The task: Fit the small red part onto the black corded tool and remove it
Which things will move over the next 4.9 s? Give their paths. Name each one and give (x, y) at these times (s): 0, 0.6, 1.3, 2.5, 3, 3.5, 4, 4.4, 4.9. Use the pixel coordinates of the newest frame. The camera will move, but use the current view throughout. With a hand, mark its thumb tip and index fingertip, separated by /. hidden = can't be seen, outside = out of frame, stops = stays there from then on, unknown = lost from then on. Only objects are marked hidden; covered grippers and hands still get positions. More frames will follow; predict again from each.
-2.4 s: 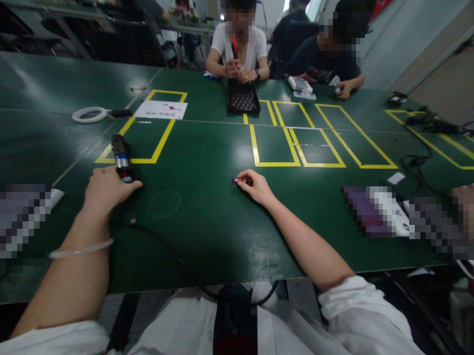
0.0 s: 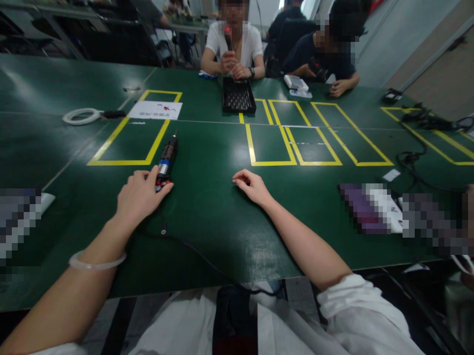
black corded electric screwdriver: (166, 165) (106, 169) hidden (103, 171) stops
small red part: (160, 183) (109, 189) hidden (233, 179) stops
left hand: (173, 183)/(158, 169) (127, 184)/(101, 184) unknown

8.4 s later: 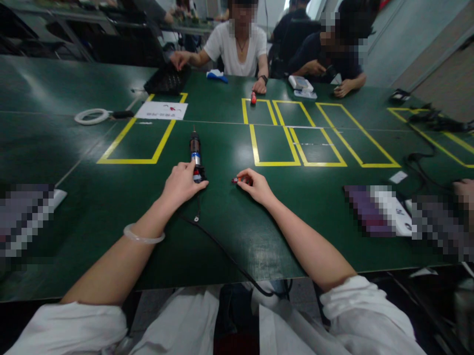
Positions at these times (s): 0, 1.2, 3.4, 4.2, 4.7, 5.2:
black corded electric screwdriver: (196, 158) (230, 160) (109, 160) (109, 165) stops
small red part: (237, 180) (235, 178) (114, 171) (237, 177) stops
left hand: (207, 182)/(198, 166) (237, 183)/(229, 164) (128, 169)/(119, 169) (236, 174)/(238, 170) (240, 179)/(237, 179) (239, 179)/(236, 178)

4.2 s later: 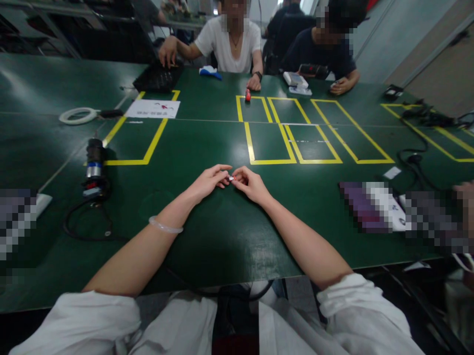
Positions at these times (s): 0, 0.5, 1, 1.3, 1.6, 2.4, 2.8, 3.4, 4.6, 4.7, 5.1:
left hand: (230, 174)/(232, 170) (234, 180)/(232, 179) (233, 179)/(231, 178) (232, 181)/(230, 177) stops

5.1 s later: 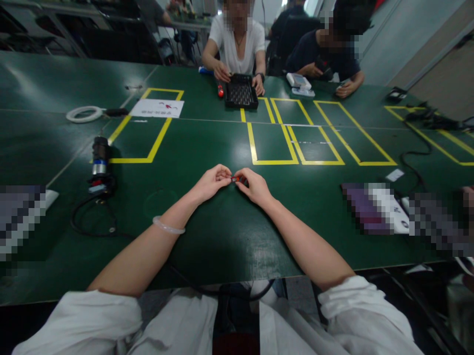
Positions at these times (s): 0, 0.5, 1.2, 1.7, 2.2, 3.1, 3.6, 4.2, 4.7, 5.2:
black corded electric screwdriver: (99, 166) (99, 166) (99, 166) (106, 165) (112, 164) (227, 159) (227, 160) (227, 159) (225, 159) (178, 164)
small red part: (235, 178) (235, 179) (236, 178) (235, 179) (235, 179) (239, 176) (233, 177) (233, 177) (228, 177) (173, 184)
left hand: (233, 181)/(231, 176) (233, 184)/(230, 175) (222, 180)/(221, 171) unknown
right hand: (238, 183)/(234, 180) (238, 183)/(234, 179) (237, 182)/(236, 178) (236, 182)/(236, 178) (235, 183)/(235, 178) (241, 179)/(242, 173) (239, 177)/(237, 176) (242, 177)/(235, 176) (241, 180)/(233, 174) (240, 180)/(234, 178)

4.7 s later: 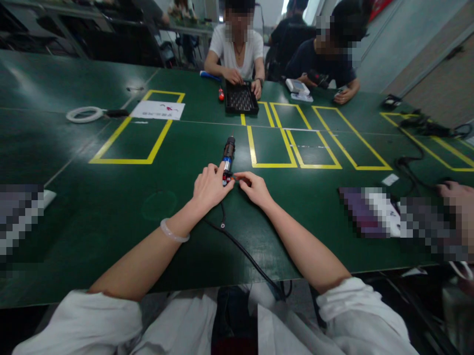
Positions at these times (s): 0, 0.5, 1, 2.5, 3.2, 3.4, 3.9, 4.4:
black corded electric screwdriver: (227, 162) (181, 166) (109, 168) stops
small red part: (229, 179) (175, 186) (111, 190) (143, 174) (238, 177) stops
left hand: (233, 180)/(226, 164) (185, 186)/(174, 170) (125, 184)/(105, 180) (153, 176)/(141, 172) (238, 181)/(238, 178) stops

